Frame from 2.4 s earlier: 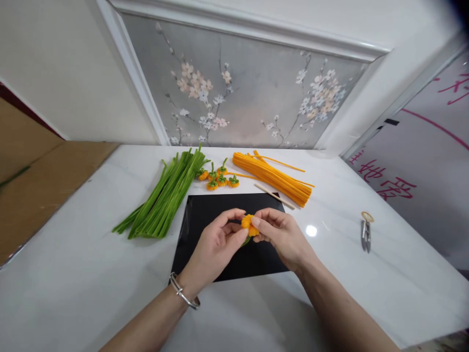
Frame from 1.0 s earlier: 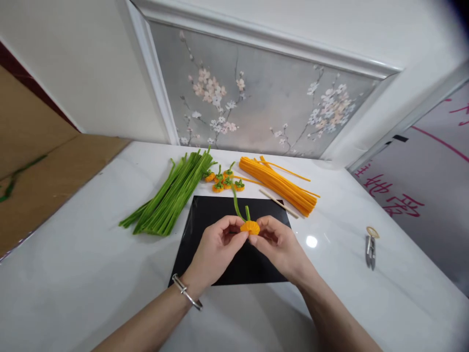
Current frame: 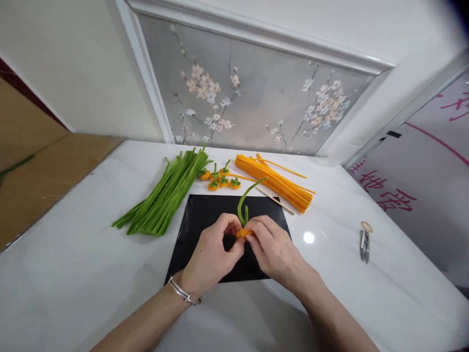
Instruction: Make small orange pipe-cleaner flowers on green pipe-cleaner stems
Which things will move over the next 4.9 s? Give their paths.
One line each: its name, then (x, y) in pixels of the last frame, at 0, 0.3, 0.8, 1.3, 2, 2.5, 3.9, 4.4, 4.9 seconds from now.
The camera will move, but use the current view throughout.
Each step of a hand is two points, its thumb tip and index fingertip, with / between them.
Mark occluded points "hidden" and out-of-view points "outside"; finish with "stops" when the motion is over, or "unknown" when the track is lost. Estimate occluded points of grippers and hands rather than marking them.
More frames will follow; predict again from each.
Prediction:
left hand: (239, 237)/(241, 230) (239, 237)/(246, 233) (247, 233)/(248, 228) (246, 232)/(247, 228) (247, 231)/(247, 230) (247, 229)/(244, 223) (249, 229)/(247, 225) (248, 229)/(249, 225) (255, 240)/(254, 218)
right hand: (252, 235)/(243, 234) (252, 231)/(247, 234) (252, 229)/(248, 227) (252, 230)/(246, 229) (254, 230)/(245, 228) (256, 223)/(252, 219) (253, 222)/(253, 224) (253, 221)/(252, 228) (254, 219)/(252, 226)

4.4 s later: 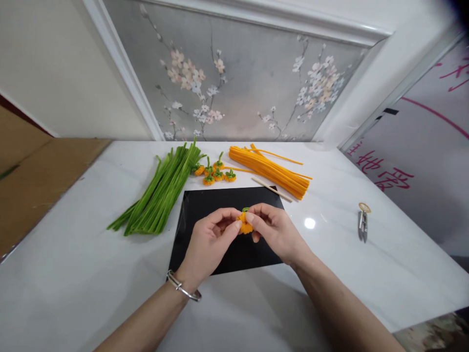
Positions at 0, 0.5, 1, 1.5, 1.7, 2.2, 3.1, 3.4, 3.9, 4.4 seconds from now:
left hand: (242, 221)/(243, 218) (250, 231)/(248, 209) (242, 226)/(247, 211) (243, 227)/(251, 208) (243, 227)/(251, 208) (242, 220)/(244, 204) (244, 224)/(246, 205) (242, 223)/(240, 200) (246, 230)/(248, 208) (246, 233)/(253, 215)
right hand: (246, 213)/(247, 220) (247, 211)/(246, 218) (247, 225)/(242, 215) (248, 222)/(251, 214) (246, 224)/(249, 218) (250, 220)/(251, 217) (254, 222)/(243, 226) (257, 216)/(251, 219) (259, 217)/(249, 222) (261, 220)/(250, 226)

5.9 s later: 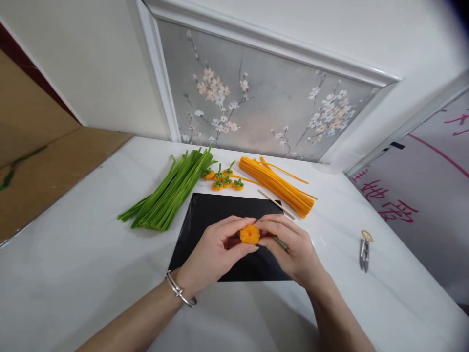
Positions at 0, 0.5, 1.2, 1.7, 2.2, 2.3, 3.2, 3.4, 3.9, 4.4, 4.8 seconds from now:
orange pipe-cleaner flower with green stem: (250, 235) (248, 233) (251, 228) (252, 232) (254, 231) (253, 230) (243, 230) (247, 239) (240, 221) (243, 233) (246, 232)
left hand: (257, 246)/(261, 224) (257, 247)/(253, 228) (254, 240)/(252, 220) (251, 230)/(252, 229) (254, 229)/(252, 221) (255, 233)/(253, 219) (243, 219)/(249, 220) (255, 238)/(257, 237) (246, 224)/(245, 207) (249, 233)/(250, 233) (247, 227)/(246, 228)
right hand: (264, 236)/(254, 229) (259, 241)/(255, 226) (261, 234)/(258, 228) (253, 243)/(256, 227) (254, 240)/(252, 221) (254, 240)/(251, 222) (268, 221)/(258, 221) (265, 221)/(260, 225) (260, 232)/(253, 227) (261, 231)/(255, 239) (262, 226)/(258, 230)

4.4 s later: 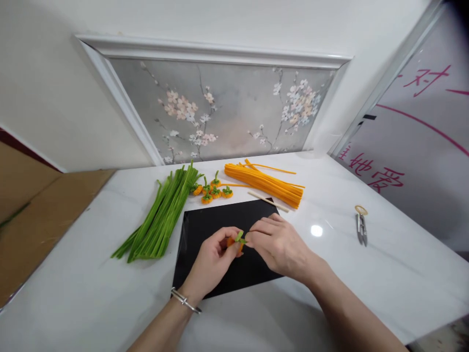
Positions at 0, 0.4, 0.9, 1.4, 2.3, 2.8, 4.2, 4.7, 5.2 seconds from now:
left hand: (242, 242)/(243, 241) (237, 237)/(238, 238) (241, 239)/(244, 237) (240, 241)/(241, 235) (241, 247)/(246, 233) (241, 244)/(250, 235) (239, 244)/(246, 226) (243, 246)/(250, 230) (246, 245)/(253, 235)
right hand: (252, 238)/(249, 246) (252, 232)/(250, 237) (254, 236)/(246, 242) (251, 236)/(247, 242) (235, 242)/(244, 244) (238, 244)/(245, 247) (246, 232)/(254, 251) (248, 243)/(248, 255) (250, 241)/(241, 244)

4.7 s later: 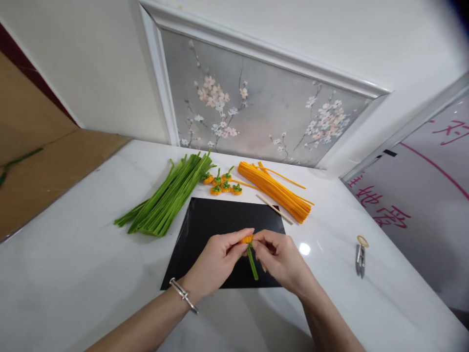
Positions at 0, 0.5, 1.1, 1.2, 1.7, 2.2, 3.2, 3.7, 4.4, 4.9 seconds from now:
orange pipe-cleaner flower with green stem: (248, 241) (247, 244) (248, 243) (248, 243) (242, 229) (248, 240) (245, 233) (245, 236) (245, 243) (247, 252)
left hand: (249, 243)/(258, 230) (256, 243)/(262, 235) (256, 246)/(264, 237) (255, 245)/(263, 235) (244, 228)/(246, 223) (255, 241)/(253, 234) (241, 233)/(247, 227) (241, 236)/(250, 235) (244, 238)/(255, 236) (249, 244)/(252, 253)
right hand: (255, 242)/(252, 253) (258, 240)/(247, 241) (253, 239)/(253, 245) (252, 239)/(253, 245) (240, 250)/(246, 244) (257, 237)/(251, 243) (249, 247)/(247, 240) (251, 238)/(253, 235) (252, 243)/(251, 242) (255, 242)/(247, 248)

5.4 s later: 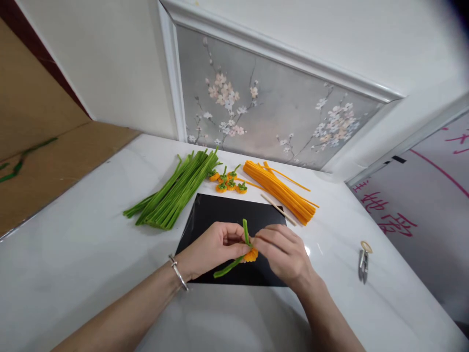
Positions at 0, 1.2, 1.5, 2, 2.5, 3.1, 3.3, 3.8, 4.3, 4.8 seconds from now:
orange pipe-cleaner flower with green stem: (249, 253) (253, 252) (251, 239) (250, 237) (250, 229) (253, 232) (252, 233) (253, 234) (254, 241) (253, 244)
left hand: (254, 249)/(253, 251) (250, 255)/(256, 240) (248, 245)/(252, 231) (249, 243)/(257, 230) (248, 233)/(253, 227) (251, 230)/(252, 234) (250, 234)/(253, 236) (248, 234)/(255, 237) (247, 240)/(256, 245) (246, 245)/(251, 255)
right hand: (262, 246)/(250, 246) (263, 241)/(254, 242) (264, 240)/(257, 241) (260, 240)/(253, 243) (255, 246)/(254, 245) (269, 232)/(261, 233) (263, 238)/(260, 242) (269, 235)/(258, 234) (261, 252)/(257, 257) (253, 244)/(255, 245)

